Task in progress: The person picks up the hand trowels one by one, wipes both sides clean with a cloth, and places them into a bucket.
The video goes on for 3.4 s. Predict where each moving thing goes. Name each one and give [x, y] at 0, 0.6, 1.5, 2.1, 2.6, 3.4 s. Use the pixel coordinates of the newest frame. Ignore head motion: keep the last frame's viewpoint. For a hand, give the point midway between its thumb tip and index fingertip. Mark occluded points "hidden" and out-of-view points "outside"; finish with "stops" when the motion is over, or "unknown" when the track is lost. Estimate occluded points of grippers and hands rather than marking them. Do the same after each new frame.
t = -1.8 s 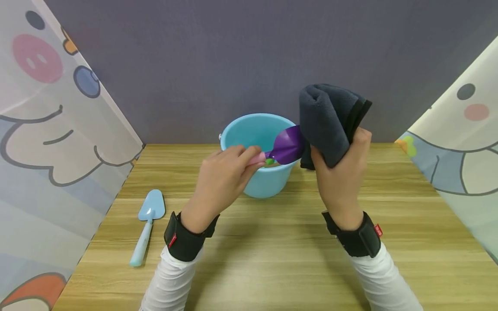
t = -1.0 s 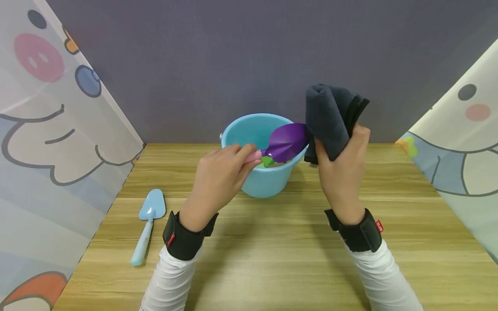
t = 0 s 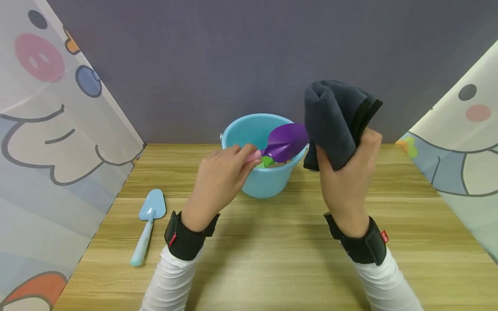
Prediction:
purple trowel with pink handle: [274, 149] [312, 137] [274, 160] [279, 155] [275, 151] [268, 145]
dark gray cloth: [337, 122] [280, 147] [300, 139] [330, 123] [336, 119] [337, 118]
left hand: [257, 160] [258, 166] [264, 167] [262, 164] [258, 161] [247, 156]
right hand: [341, 131] [292, 157] [310, 147] [338, 131] [343, 127] [344, 124]

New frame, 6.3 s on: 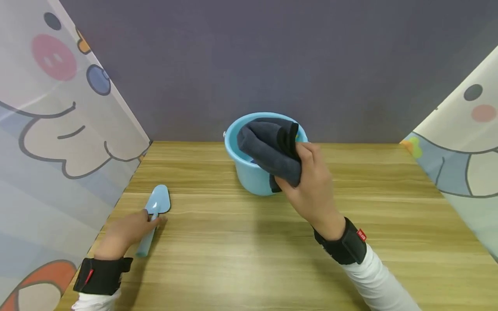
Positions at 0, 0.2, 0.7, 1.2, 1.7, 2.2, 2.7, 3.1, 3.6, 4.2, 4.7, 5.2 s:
light blue trowel: [155, 215] [155, 216] [164, 181] [230, 145] [316, 133] [315, 139] [318, 138] [272, 163] [275, 159] [280, 155] [276, 152] [271, 149]
dark gray cloth: [273, 149] [269, 152] [264, 159] [288, 139] [280, 141] [276, 145] [280, 143] [285, 141] [291, 137] [303, 132] [314, 126] [323, 123]
left hand: [149, 226] [148, 229] [156, 194] [218, 156] [264, 165] [262, 173] [266, 171] [269, 168] [268, 167] [265, 167] [258, 165] [253, 164]
right hand: [286, 159] [282, 162] [277, 167] [295, 149] [295, 151] [288, 154] [294, 148] [299, 145] [306, 142] [317, 136] [326, 132] [332, 131]

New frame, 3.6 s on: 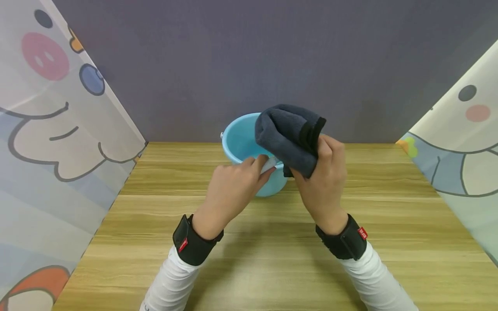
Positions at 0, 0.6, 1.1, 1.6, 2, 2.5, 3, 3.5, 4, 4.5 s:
light blue trowel: [275, 160] [279, 156] [275, 153] [270, 150] [268, 151] [257, 148] [261, 147] [305, 140] stops
dark gray cloth: [290, 137] [302, 132] [314, 126] [322, 124] [321, 124] [325, 122] [337, 124] [268, 154] [265, 155] [273, 151]
left hand: [267, 169] [264, 168] [257, 166] [252, 165] [250, 165] [242, 158] [249, 156] [244, 167] [246, 170] [252, 167]
right hand: [306, 143] [317, 137] [326, 133] [332, 132] [330, 132] [336, 129] [340, 134] [283, 162] [279, 163] [284, 160]

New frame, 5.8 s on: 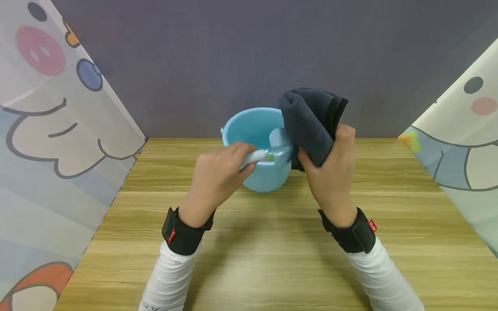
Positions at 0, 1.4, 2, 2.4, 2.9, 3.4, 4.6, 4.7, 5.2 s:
light blue trowel: [273, 152] [265, 144] [261, 139] [259, 158] [257, 165] [262, 163] [271, 151] [271, 151] [261, 143]
dark gray cloth: [311, 124] [327, 117] [345, 116] [288, 138] [275, 142] [278, 140] [313, 122] [315, 121] [323, 117]
left hand: [253, 156] [249, 151] [249, 146] [260, 155] [260, 163] [260, 163] [254, 160] [253, 159] [243, 155]
right hand: [318, 134] [334, 123] [347, 125] [301, 146] [290, 149] [295, 146] [328, 128] [330, 128] [337, 124]

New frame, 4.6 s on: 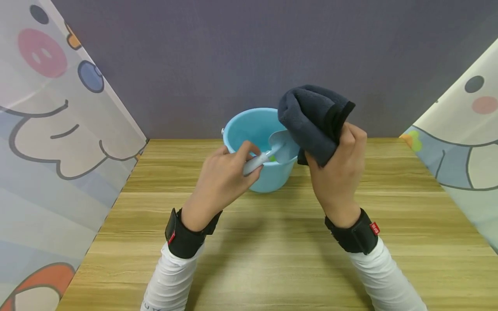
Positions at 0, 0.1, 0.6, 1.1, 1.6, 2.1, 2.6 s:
light blue trowel: [272, 151] [272, 151] [262, 143] [250, 130] hidden hidden hidden
dark gray cloth: [314, 122] [316, 121] [324, 117] [329, 115] [323, 117] [319, 122] [334, 158]
left hand: [255, 160] [254, 159] [244, 155] [245, 130] [251, 148] [258, 150] [255, 147]
right hand: [329, 128] [331, 127] [338, 124] [344, 123] [339, 124] [332, 130] [347, 161]

